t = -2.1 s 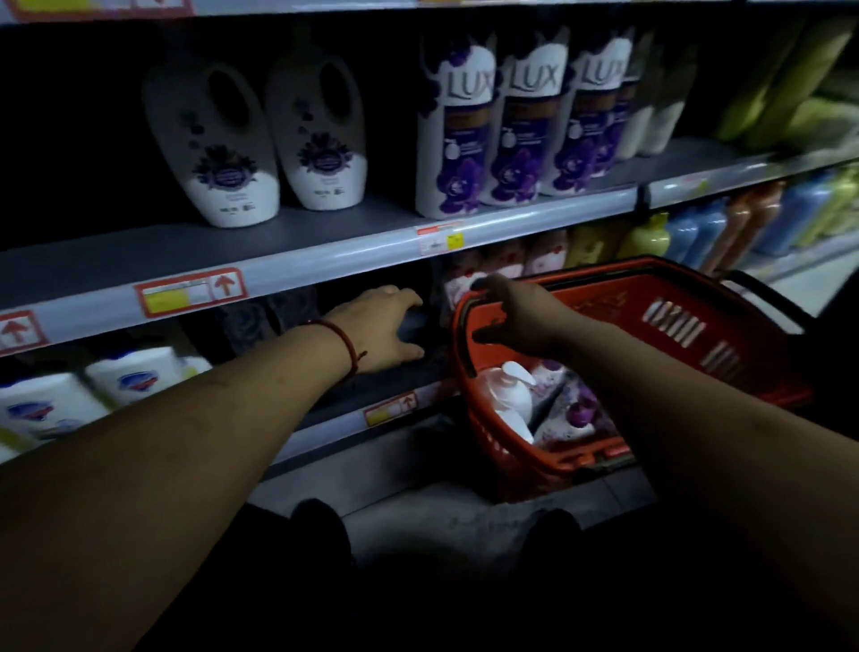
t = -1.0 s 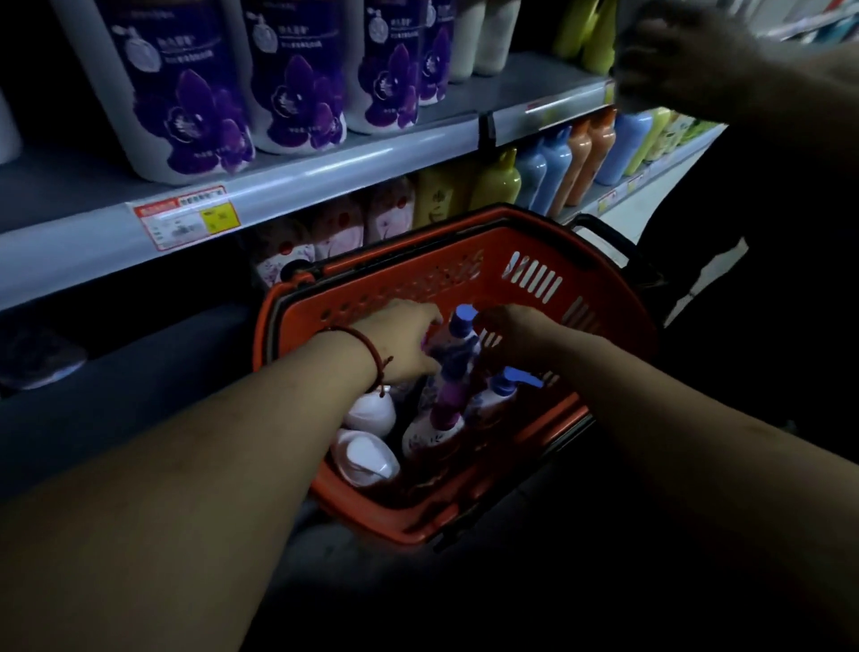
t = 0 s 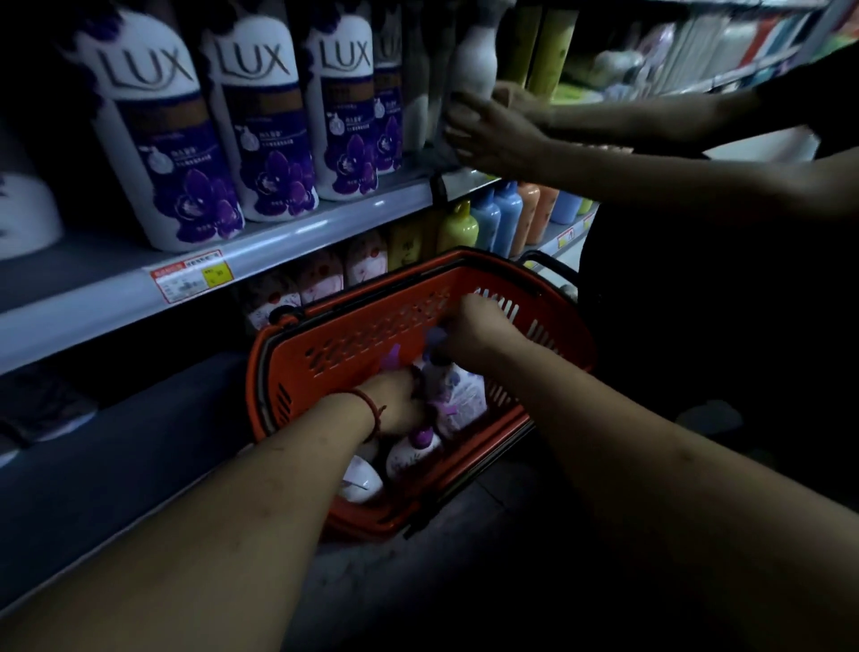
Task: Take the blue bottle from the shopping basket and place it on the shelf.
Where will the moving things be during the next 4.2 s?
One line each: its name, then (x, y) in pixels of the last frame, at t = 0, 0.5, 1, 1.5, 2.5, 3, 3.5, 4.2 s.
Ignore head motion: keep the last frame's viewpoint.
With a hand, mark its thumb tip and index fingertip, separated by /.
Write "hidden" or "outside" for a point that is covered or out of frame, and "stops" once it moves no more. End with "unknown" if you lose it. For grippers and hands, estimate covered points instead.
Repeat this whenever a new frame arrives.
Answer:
blue floral pump bottle: (455, 390) (367, 351) (251, 356) (77, 401) outside outside outside outside
left hand: (443, 412)/(425, 405) (396, 366)/(372, 318) (268, 349)/(261, 320) (41, 382)/(70, 352) outside outside outside outside
right hand: (435, 340)/(442, 338) (344, 248)/(366, 256) (311, 295)/(329, 309) (61, 447)/(72, 420) outside outside outside outside/(8, 455)

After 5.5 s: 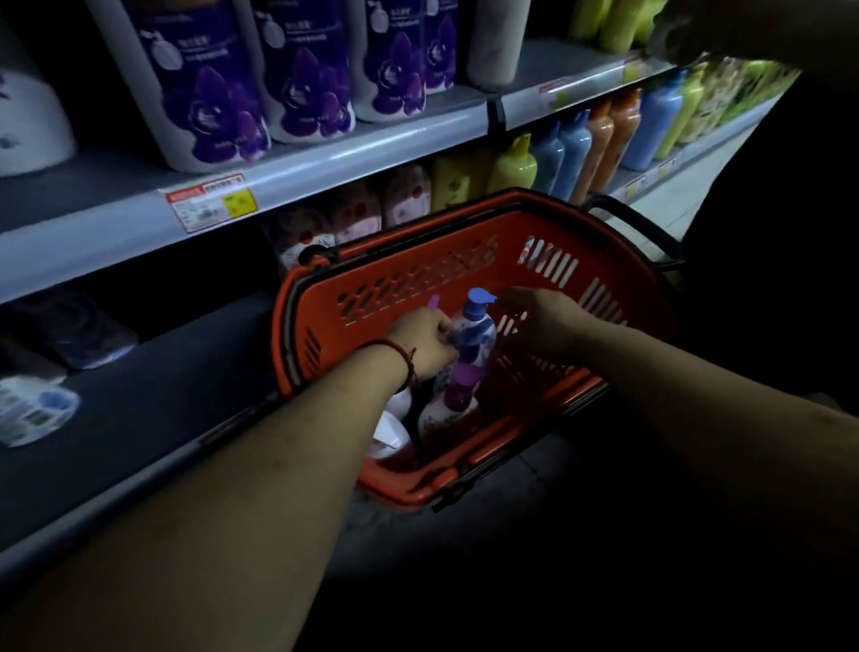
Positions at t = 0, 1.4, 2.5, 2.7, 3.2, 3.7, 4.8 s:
blue floral pump bottle: (456, 366) (351, 293) (121, 457) (112, 473) (60, 384) (84, 344) (85, 349)
left hand: (454, 351)/(453, 338) (384, 327)/(367, 273) (94, 430)/(110, 419) (85, 458)/(94, 451) (36, 352)/(45, 363) (97, 384)/(86, 378) (310, 353)/(305, 298)
right hand: (502, 341)/(497, 299) (313, 179)/(333, 186) (111, 424)/(135, 410) (94, 440)/(128, 429) (47, 348)/(62, 344) (88, 371)/(118, 346) (403, 318)/(399, 257)

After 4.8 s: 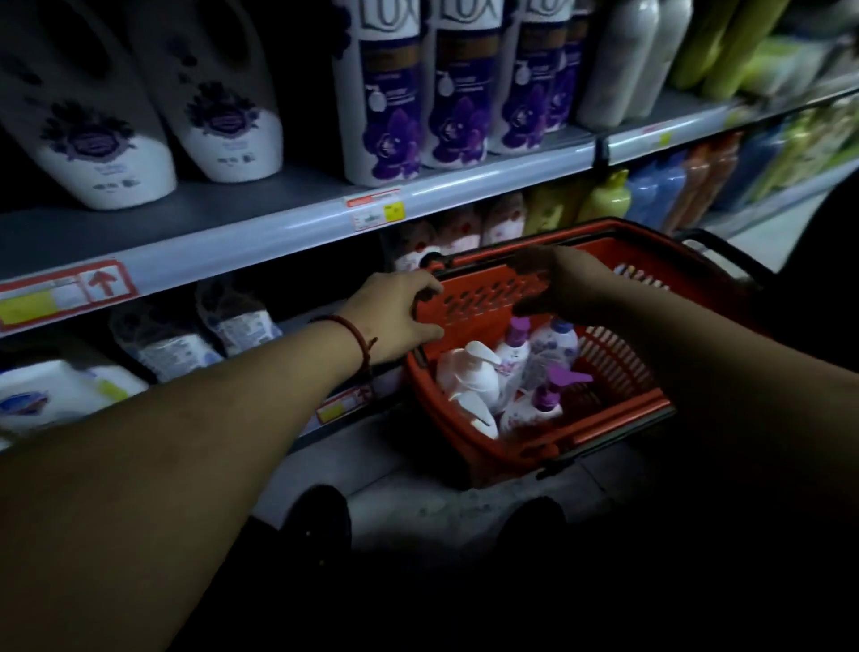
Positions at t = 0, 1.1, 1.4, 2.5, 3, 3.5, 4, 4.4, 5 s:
blue floral pump bottle: (552, 352) (556, 349) (550, 328) (148, 342) (183, 451) (242, 363) (243, 346) stops
left hand: (446, 330)/(441, 288) (535, 343)/(534, 347) (558, 336)/(522, 309) (148, 338)/(141, 311) (162, 451)/(157, 437) (233, 363)/(218, 350) (242, 347)/(232, 351) (245, 384)/(238, 372) (299, 378)/(273, 325)
right hand: (517, 314)/(514, 264) (555, 308)/(558, 311) (520, 250)/(532, 246) (172, 349)/(172, 318) (167, 468)/(167, 441) (237, 379)/(243, 357) (235, 355)/(249, 326) (232, 382)/(248, 351) (324, 367)/(328, 314)

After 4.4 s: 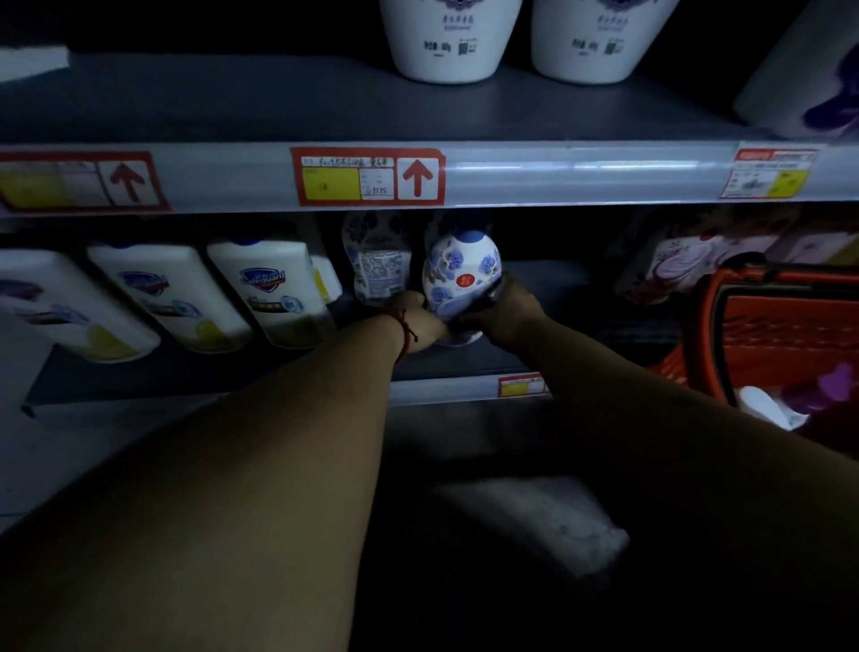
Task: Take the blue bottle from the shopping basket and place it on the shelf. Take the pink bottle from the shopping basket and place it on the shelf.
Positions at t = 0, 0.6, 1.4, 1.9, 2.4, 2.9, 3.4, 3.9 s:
pink floral pump bottle: (813, 395) (813, 395) (813, 395) (798, 435) (804, 433) outside outside outside
left hand: (458, 333)/(446, 313) (585, 376)/(555, 290) outside (844, 420)/(812, 392) (852, 416)/(841, 393) outside outside outside
right hand: (447, 326)/(464, 295) (609, 370)/(626, 300) outside (858, 445)/outside (838, 457)/(831, 436) outside outside outside

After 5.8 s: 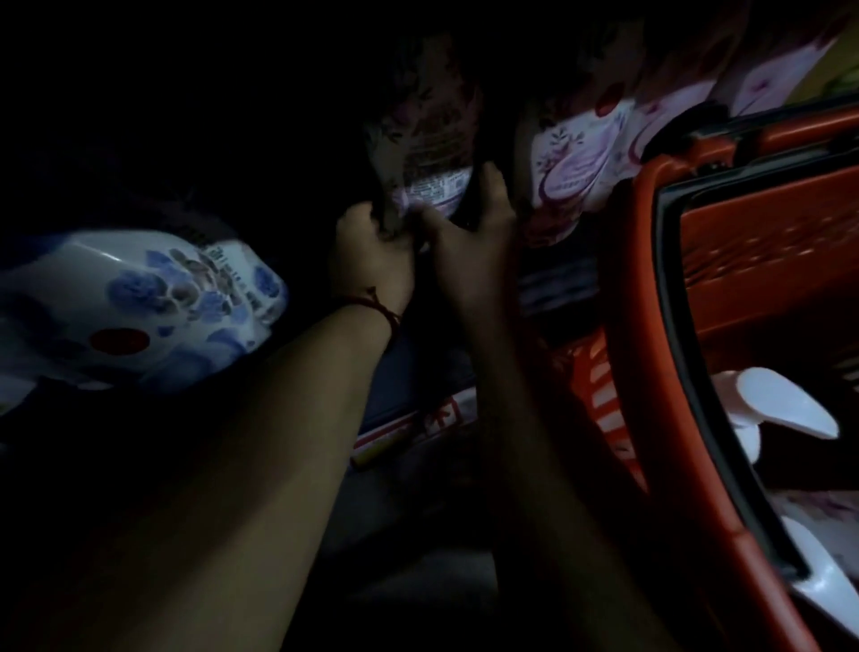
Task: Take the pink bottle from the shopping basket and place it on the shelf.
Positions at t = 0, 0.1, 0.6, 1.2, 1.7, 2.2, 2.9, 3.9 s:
pink floral pump bottle: (425, 141) (428, 143) (439, 151) (453, 161) (453, 161) (453, 161) (453, 161) hidden
pink floral pump bottle: (819, 518) (819, 518) (819, 518) (819, 518) (819, 518) (819, 518) outside (185, 498)

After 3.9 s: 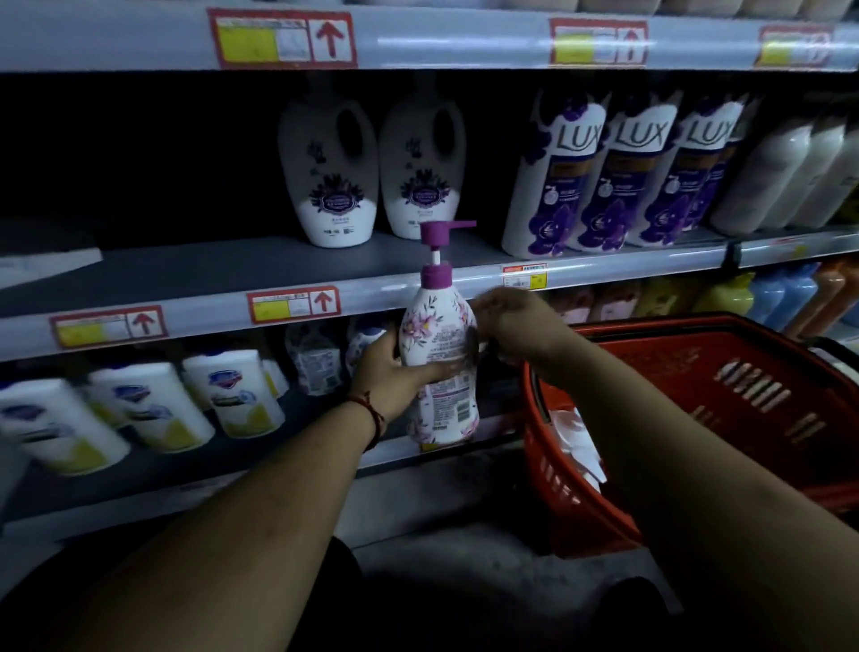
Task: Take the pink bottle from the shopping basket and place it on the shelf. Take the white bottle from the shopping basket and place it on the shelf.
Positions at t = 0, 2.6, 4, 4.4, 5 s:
pink floral pump bottle: (440, 360) (482, 332) stops
white pump bottle: (570, 429) (570, 429) (570, 429) (584, 432) (634, 386)
left hand: (459, 367)/(440, 338) (468, 391)/(468, 362) (579, 415)/(591, 401) (586, 388)/(590, 383) (600, 373)/(598, 374)
right hand: (473, 328)/(468, 320) (473, 393)/(483, 372) (601, 428)/(602, 396) (586, 417)/(597, 415) (634, 312)/(637, 309)

